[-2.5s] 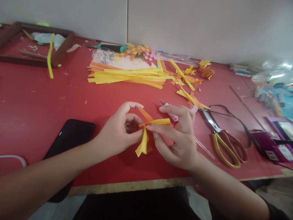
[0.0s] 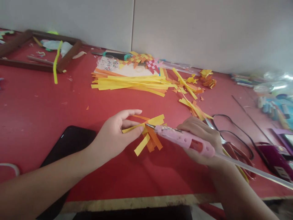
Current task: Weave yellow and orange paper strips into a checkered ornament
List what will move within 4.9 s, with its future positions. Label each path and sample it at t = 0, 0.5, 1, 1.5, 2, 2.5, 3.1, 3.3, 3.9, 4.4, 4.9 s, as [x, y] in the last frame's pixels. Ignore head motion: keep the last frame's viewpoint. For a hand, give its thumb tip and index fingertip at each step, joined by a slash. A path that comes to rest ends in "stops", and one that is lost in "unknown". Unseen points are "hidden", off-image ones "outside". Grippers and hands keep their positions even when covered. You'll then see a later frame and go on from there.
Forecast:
yellow and orange woven paper piece: [148, 131] [148, 131] [147, 130] [147, 126] [146, 125] [146, 126] [146, 125] [146, 125] [146, 124] [145, 126] [145, 122]
pink hot glue gun: [183, 139] [183, 139] [183, 140] [190, 141] [186, 141] [187, 141] [187, 141] [187, 141] [188, 141] [186, 142] [186, 121]
left hand: [146, 125]/[140, 113] [145, 127]/[141, 115] [144, 128]/[143, 118] [144, 121]/[138, 114] [144, 121]/[139, 114] [144, 121]/[139, 113] [144, 121]/[139, 113] [145, 121]/[140, 112] [143, 120]/[139, 112] [144, 121]/[140, 113] [142, 119]/[136, 111]
right hand: [180, 138]/[178, 135] [181, 139]/[179, 136] [182, 140]/[178, 136] [186, 142]/[181, 134] [183, 145]/[180, 136] [184, 143]/[183, 138] [183, 144]/[181, 138] [185, 143]/[181, 137] [184, 144]/[180, 136] [183, 144]/[179, 137] [195, 123]/[187, 115]

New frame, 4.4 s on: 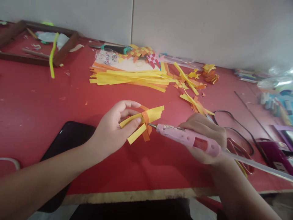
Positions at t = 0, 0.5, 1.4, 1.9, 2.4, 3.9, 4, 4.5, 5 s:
pink hot glue gun: [186, 137] [186, 117] [187, 115] stops
left hand: [144, 116]/[139, 108] [142, 114]/[136, 106] [147, 122]/[139, 109] [148, 123]/[137, 105] [144, 117]/[136, 103] [147, 121]/[137, 105] [147, 122]/[138, 105] [147, 122]/[138, 105] [153, 126]/[136, 103]
right hand: [183, 140]/[179, 133] [196, 119]/[188, 111] [153, 123]/[157, 127] [153, 126]/[161, 125] [153, 125]/[163, 123] [156, 128]/[157, 128] [156, 127]/[158, 127] [150, 128]/[167, 109] [155, 124]/[168, 109]

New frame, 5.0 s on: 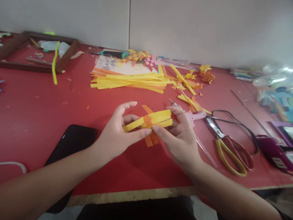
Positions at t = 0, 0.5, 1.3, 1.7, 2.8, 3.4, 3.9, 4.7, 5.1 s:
yellow and orange woven paper piece: [149, 123] [148, 123] [149, 122] [147, 126] [147, 140] [146, 141] [146, 141] [146, 140] [148, 138]
left hand: [152, 126]/[136, 104] [152, 126]/[136, 107] [149, 124]/[136, 109] [147, 123]/[140, 112] [150, 136]/[146, 121] [151, 132]/[150, 122] [150, 125]/[152, 126] [151, 128]/[151, 120] [152, 134]/[149, 120]
right hand: [154, 124]/[166, 110] [153, 126]/[165, 112] [154, 125]/[165, 111] [160, 124]/[162, 115] [154, 135]/[151, 137] [158, 137]/[147, 136] [159, 137]/[149, 142] [164, 159]/[151, 144] [152, 135]/[155, 134]

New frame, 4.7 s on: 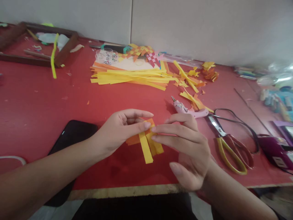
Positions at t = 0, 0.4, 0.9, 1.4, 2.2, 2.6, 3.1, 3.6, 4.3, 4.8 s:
yellow and orange woven paper piece: [147, 136] [150, 135] [150, 136] [149, 134] [151, 133] [150, 126] [150, 131] [148, 117] [145, 119] [146, 122]
left hand: [153, 124]/[152, 117] [154, 131]/[151, 117] [152, 131]/[148, 118] [155, 130]/[149, 115] [154, 129]/[149, 109] [152, 122]/[149, 111] [154, 129]/[150, 117] [151, 117]/[144, 104] [147, 115]/[144, 112] [150, 125]/[146, 117]
right hand: [166, 156]/[153, 140] [154, 132]/[156, 131] [155, 128]/[155, 133] [155, 126]/[157, 130] [154, 128]/[158, 131] [165, 117]/[168, 117] [156, 124]/[157, 130] [157, 123]/[155, 130] [155, 131]/[151, 128] [153, 131]/[157, 133]

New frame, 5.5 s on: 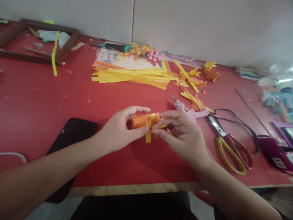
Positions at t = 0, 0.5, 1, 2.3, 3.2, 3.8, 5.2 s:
yellow and orange woven paper piece: [149, 125] [148, 126] [151, 131] [151, 132] [150, 134] [149, 133] [152, 123]
left hand: [151, 128]/[150, 112] [150, 126]/[149, 111] [155, 132]/[154, 118] [152, 132]/[145, 123] [153, 129]/[151, 133] [157, 126]/[153, 126] [152, 120]/[146, 108]
right hand: [154, 130]/[157, 118] [156, 128]/[154, 122] [155, 129]/[159, 112] [161, 119]/[173, 100] [157, 128]/[155, 126] [160, 129]/[150, 129] [158, 124]/[159, 127]

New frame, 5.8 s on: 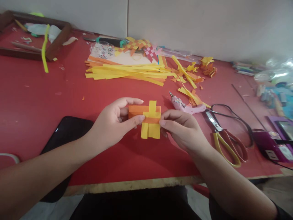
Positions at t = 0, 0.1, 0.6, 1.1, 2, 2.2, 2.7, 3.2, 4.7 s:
yellow and orange woven paper piece: [148, 119] [148, 119] [149, 119] [149, 119] [146, 123] [146, 121] [149, 123] [149, 128] [145, 120]
left hand: [148, 116]/[142, 104] [148, 116]/[142, 104] [149, 120]/[142, 102] [148, 117]/[142, 103] [150, 123]/[145, 113] [151, 122]/[144, 112] [152, 124]/[147, 111] [154, 128]/[148, 115] [150, 121]/[142, 110]
right hand: [157, 120]/[159, 126] [158, 120]/[160, 126] [158, 119]/[161, 126] [155, 120]/[159, 126] [158, 128]/[149, 124] [164, 127]/[150, 125] [152, 123]/[154, 123] [149, 126]/[149, 132] [161, 120]/[154, 122]

